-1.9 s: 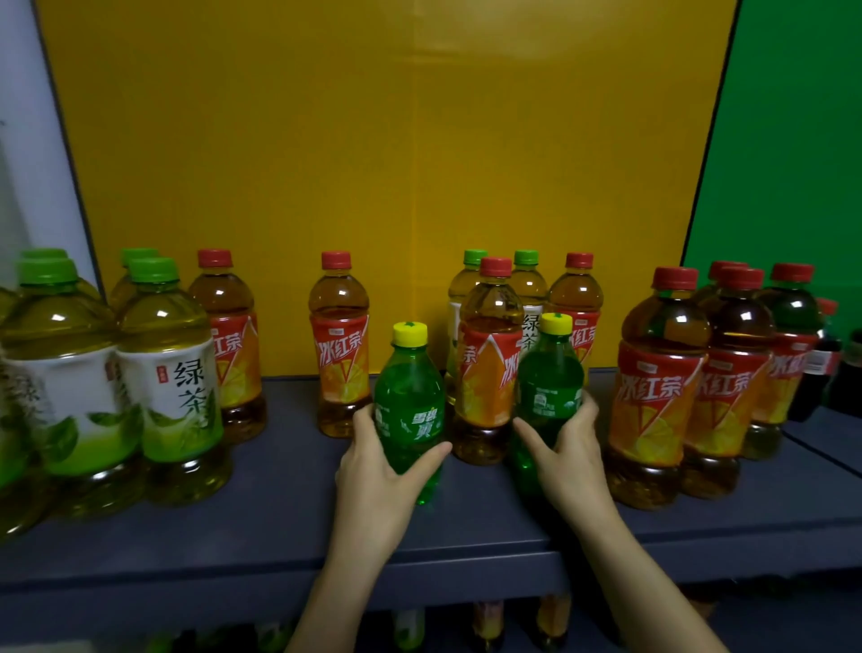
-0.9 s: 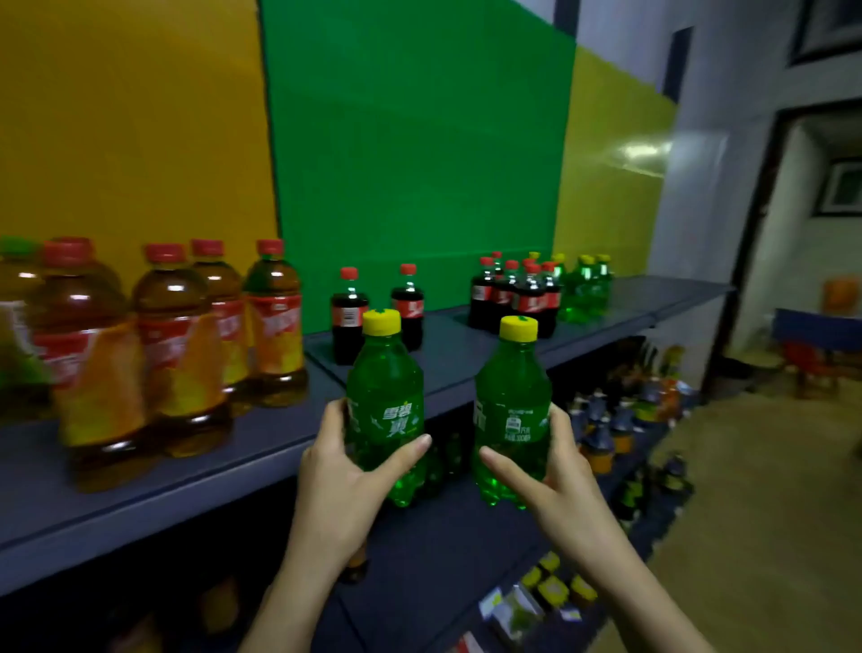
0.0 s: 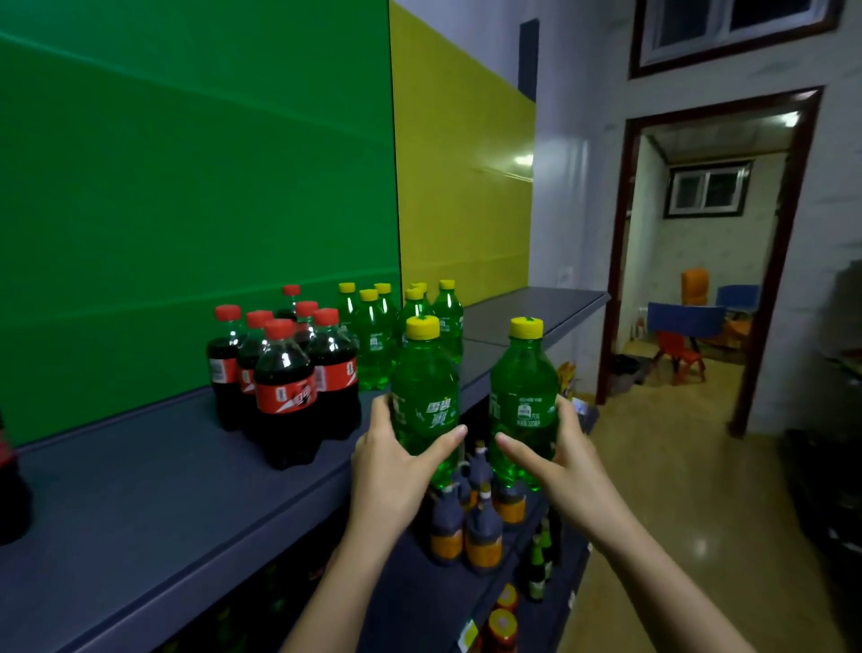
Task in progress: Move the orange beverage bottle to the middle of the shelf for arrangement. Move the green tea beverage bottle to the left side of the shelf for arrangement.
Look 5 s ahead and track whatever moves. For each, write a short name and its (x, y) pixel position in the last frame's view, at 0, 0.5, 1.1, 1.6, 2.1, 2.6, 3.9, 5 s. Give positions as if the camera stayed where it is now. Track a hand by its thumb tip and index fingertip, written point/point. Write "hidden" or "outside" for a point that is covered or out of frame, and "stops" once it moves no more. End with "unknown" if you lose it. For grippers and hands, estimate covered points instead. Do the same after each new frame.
green soda bottle with yellow cap: (424, 400) (415, 346) (396, 346) (403, 342) (403, 342) hidden hidden hidden
green soda bottle with yellow cap: (524, 403) (466, 350) (416, 349) (409, 343) (409, 343) hidden hidden hidden
left hand: (465, 430)/(418, 395) (453, 360)/(407, 344) (425, 361)/(394, 343) (433, 352)/(387, 335) (239, 492)/(212, 513) unknown
right hand: (496, 434)/(522, 381) (465, 362)/(478, 330) (439, 355)/(445, 325) (464, 333)/(467, 311) (325, 456)/(295, 454) unknown

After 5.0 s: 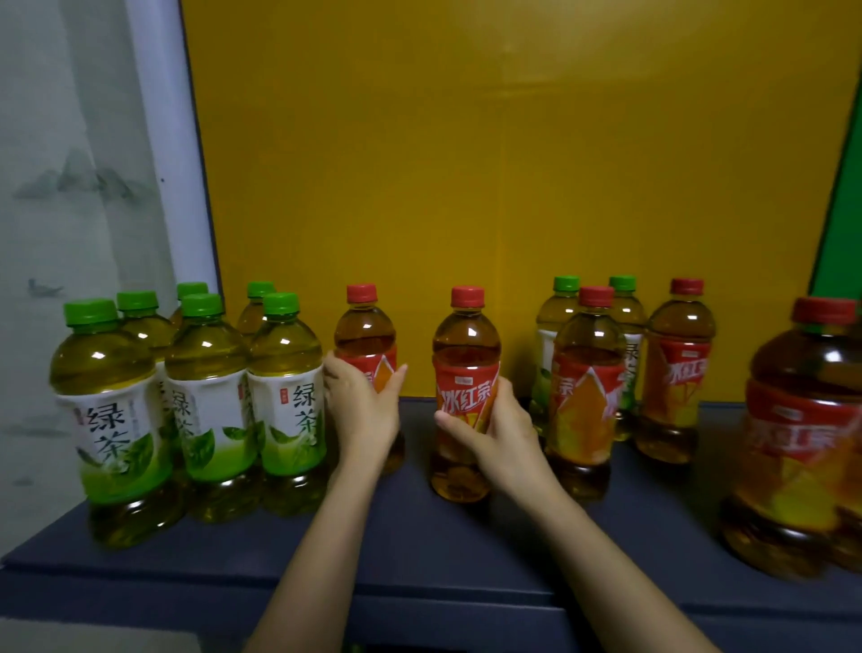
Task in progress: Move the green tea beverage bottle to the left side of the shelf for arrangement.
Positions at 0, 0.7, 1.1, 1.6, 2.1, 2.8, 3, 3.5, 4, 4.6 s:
orange iced tea bottle with red cap: (366, 370) (686, 433) (684, 420) (690, 415) stops
orange iced tea bottle with red cap: (466, 393) outside outside outside outside outside outside outside hidden hidden
green tea bottle with green cap: (556, 343) (556, 343) (556, 343) (556, 343) (556, 343) (555, 315) (554, 315) (544, 331) (447, 333) (381, 383)
green tea bottle with green cap: (626, 350) (626, 350) (626, 350) (626, 350) (626, 350) (616, 355) (617, 353) (614, 347) (532, 271) (456, 370)
left hand: (402, 366)/(334, 347) (791, 436)/(668, 355) (766, 420)/(665, 356) (777, 428)/(660, 352) (566, 298)/(557, 286) (580, 331)/(557, 316) (582, 333)/(561, 316) (566, 339)/(550, 315) (487, 319)/(443, 293) (414, 356)/(356, 326)
right hand: (432, 411)/(467, 369) outside outside outside (780, 239)/(751, 227) (629, 304)/(629, 286) (625, 322)/(619, 301) (606, 324)/(610, 303) (522, 230)/(529, 223) (429, 334)/(462, 317)

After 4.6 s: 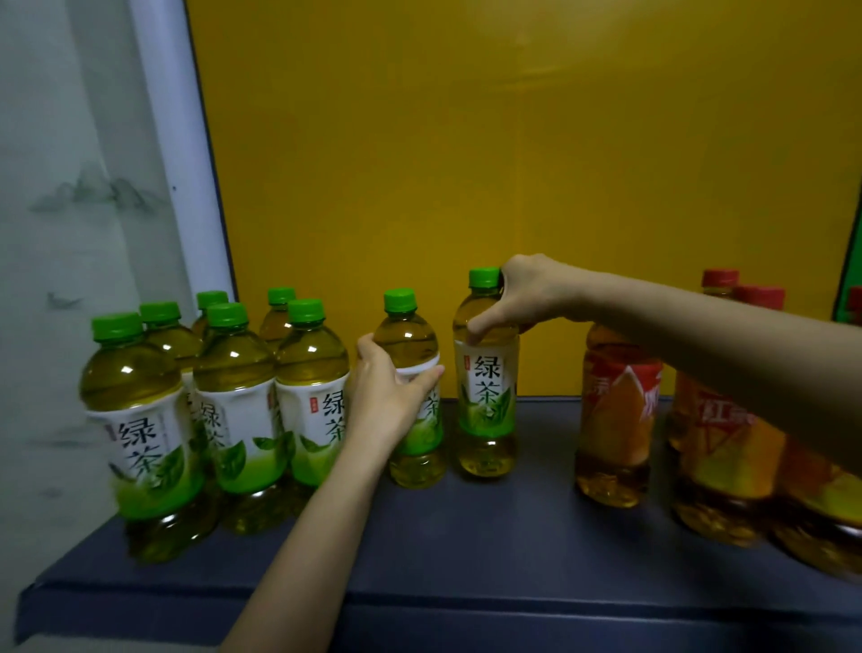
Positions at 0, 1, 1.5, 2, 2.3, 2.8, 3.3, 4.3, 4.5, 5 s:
green tea bottle with green cap: (408, 388) (431, 379) (378, 358) stops
green tea bottle with green cap: (486, 373) (490, 375) (473, 313) stops
green tea bottle with green cap: (317, 404) (317, 404) (317, 404) (323, 412) (364, 421) (489, 416) (502, 409) stops
green tea bottle with green cap: (242, 417) (242, 417) (242, 417) (248, 411) (288, 411) (395, 416) (426, 409) stops
green tea bottle with green cap: (141, 436) (141, 436) (141, 436) (141, 436) (141, 436) (141, 436) (141, 436) (141, 436) (158, 434) (189, 429)
green tea bottle with green cap: (279, 320) (279, 320) (279, 320) (279, 320) (279, 320) (279, 320) (279, 320) (279, 320) (291, 375) (343, 382)
left hand: (440, 359)/(379, 330) (454, 427)/(414, 390) (379, 488)/(367, 471) (276, 473)/(207, 434) (310, 473)/(256, 434) (422, 483)/(377, 431) (459, 475)/(410, 430) (179, 492)/(108, 444) (189, 496)/(141, 449) (213, 491)/(212, 433)
right hand: (457, 337)/(489, 317) (475, 428)/(501, 391) (442, 450)/(457, 407) (299, 483)/(319, 424) (315, 490)/(359, 425) (454, 471)/(486, 420) (465, 458)/(500, 411) (273, 436)/(311, 387) (262, 425)/(333, 373) (314, 429)/(370, 398)

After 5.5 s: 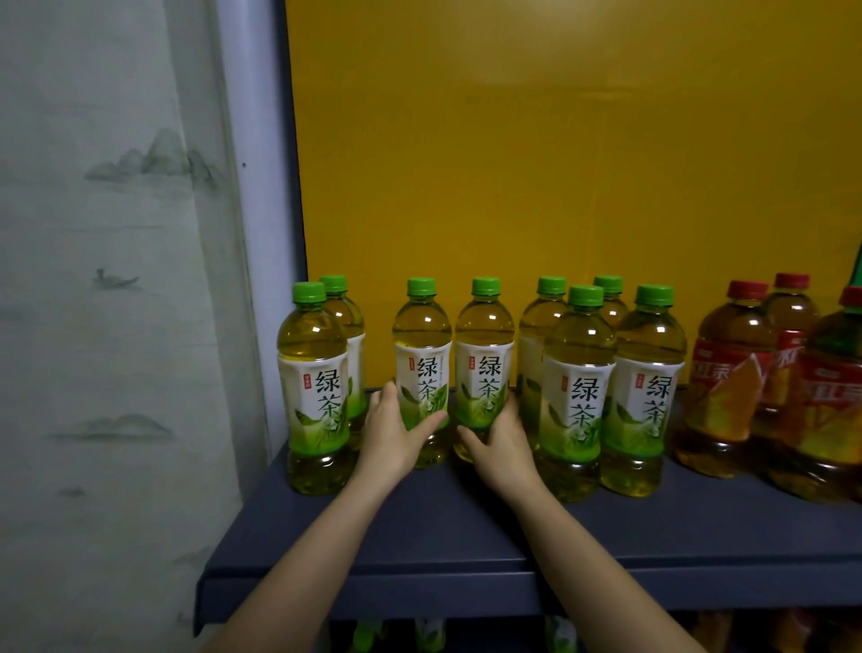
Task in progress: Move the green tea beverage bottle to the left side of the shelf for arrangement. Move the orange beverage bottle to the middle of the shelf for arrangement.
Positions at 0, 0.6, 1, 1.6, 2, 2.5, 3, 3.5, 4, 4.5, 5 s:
green tea bottle with green cap: (314, 388) (314, 388) (312, 383) (283, 393) (306, 407) (421, 395) stops
green tea bottle with green cap: (345, 343) (345, 343) (345, 343) (335, 365) (378, 398) (493, 396) stops
left hand: (443, 411)/(412, 389) (423, 433)/(390, 389) (348, 425)/(290, 388) (314, 439)/(273, 390) (331, 462)/(305, 407) (445, 452)/(412, 399) (452, 449)/(408, 398) (720, 521)/(709, 518) outside outside outside
right hand: (456, 426)/(490, 381) (464, 433)/(497, 381) (376, 417)/(382, 376) (316, 425)/(359, 380) (361, 469)/(391, 408) (468, 467)/(505, 409) (480, 460)/(500, 404) (858, 529)/(837, 505) outside outside outside

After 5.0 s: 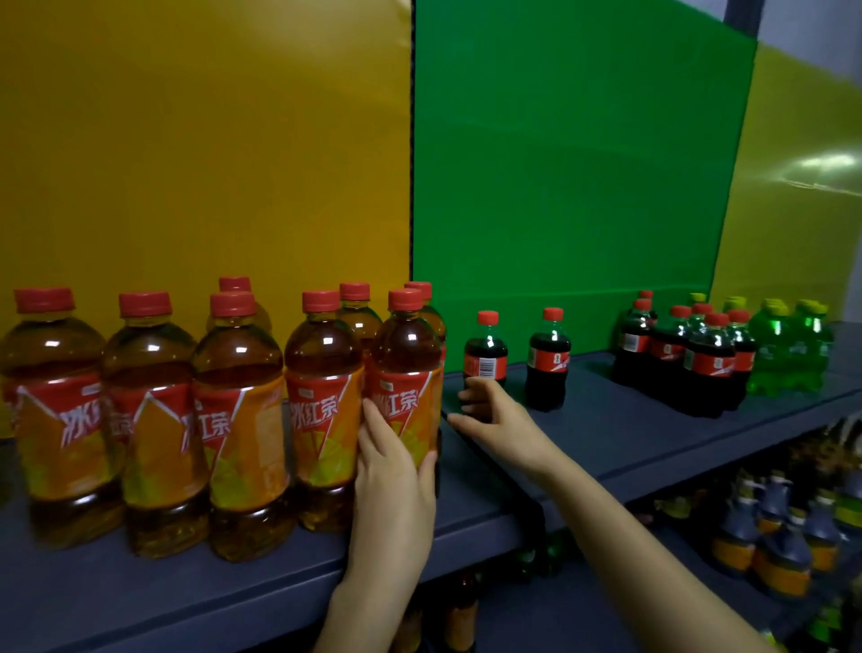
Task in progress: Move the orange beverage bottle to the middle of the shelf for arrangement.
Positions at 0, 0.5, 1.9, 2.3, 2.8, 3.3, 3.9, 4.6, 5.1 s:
orange iced tea bottle with red cap: (405, 390) (417, 387) (379, 317) stops
orange iced tea bottle with red cap: (236, 289) (236, 289) (236, 289) (236, 289) (236, 289) (236, 289) (236, 289) (236, 289) (243, 363)
orange iced tea bottle with red cap: (241, 424) (241, 424) (241, 424) (243, 423) (300, 423) (405, 392) (402, 379) stops
orange iced tea bottle with red cap: (325, 408) (325, 408) (325, 408) (329, 403) (397, 398) (473, 381) (459, 374) stops
orange iced tea bottle with red cap: (358, 323) (358, 323) (358, 323) (358, 323) (358, 323) (358, 323) (358, 323) (358, 323) (326, 375)
orange iced tea bottle with red cap: (428, 320) (438, 362) (433, 304) stops
left hand: (438, 438)/(359, 383) (456, 430)/(390, 395) (358, 455)/(349, 431) (280, 466)/(209, 427) (336, 502)/(288, 450) (440, 448)/(394, 402) (450, 422)/(380, 389) (285, 413)/(222, 382) (269, 410)/(212, 382)
right hand: (446, 415)/(460, 377) (428, 416)/(423, 375) (402, 433)/(404, 396) (278, 478)/(352, 375) (388, 469)/(398, 386) (462, 439)/(473, 377) (447, 428)/(455, 370) (342, 446)/(344, 385) (305, 432)/(356, 380)

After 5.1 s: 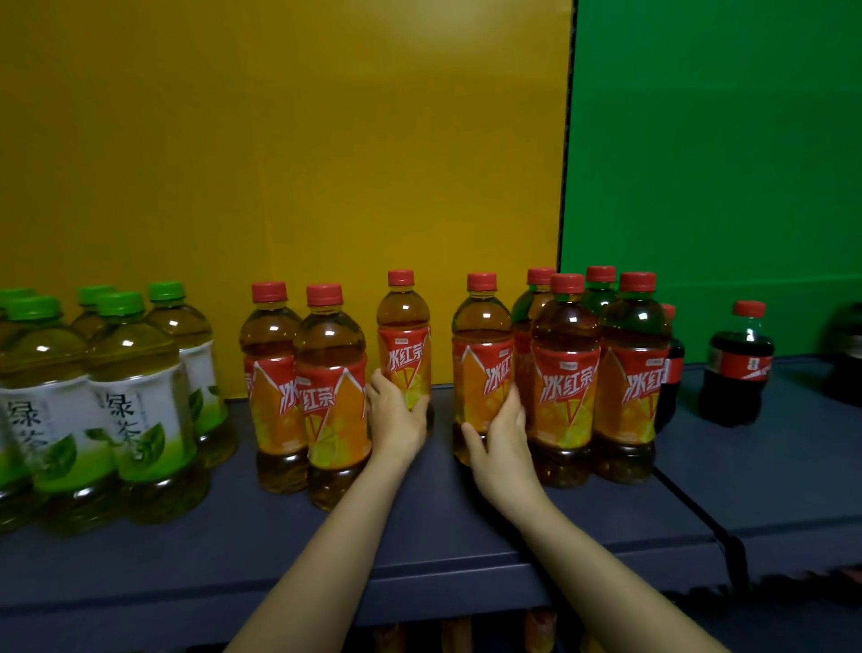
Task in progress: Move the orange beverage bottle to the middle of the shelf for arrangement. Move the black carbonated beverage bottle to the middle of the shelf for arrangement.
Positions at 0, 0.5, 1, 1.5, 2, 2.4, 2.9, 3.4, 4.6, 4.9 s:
orange iced tea bottle with red cap: (333, 394) (333, 394) (333, 394) (336, 395) (367, 398) (483, 392) (476, 383) stops
orange iced tea bottle with red cap: (273, 385) (273, 385) (273, 385) (273, 385) (286, 389) (355, 402) (410, 386) (414, 383) (405, 387) (405, 387)
orange iced tea bottle with red cap: (404, 350) (410, 351) (413, 353) (398, 303) stops
orange iced tea bottle with red cap: (482, 366) (467, 352) (468, 352) (460, 306) stops
left hand: (424, 396)/(376, 365) (428, 404)/(377, 372) (438, 413)/(386, 371) (268, 437)/(230, 401) (319, 442)/(272, 393) (377, 469)/(351, 408) (428, 449)/(396, 397) (431, 446)/(400, 394) (746, 424)/(665, 367) (694, 391)/(617, 353)
right hand: (461, 421)/(510, 374) (438, 402)/(490, 378) (437, 415)/(485, 385) (296, 455)/(371, 375) (330, 451)/(391, 383) (449, 447)/(503, 378) (450, 433)/(499, 373) (452, 429)/(499, 372) (851, 437)/(831, 414) (750, 401)/(749, 359)

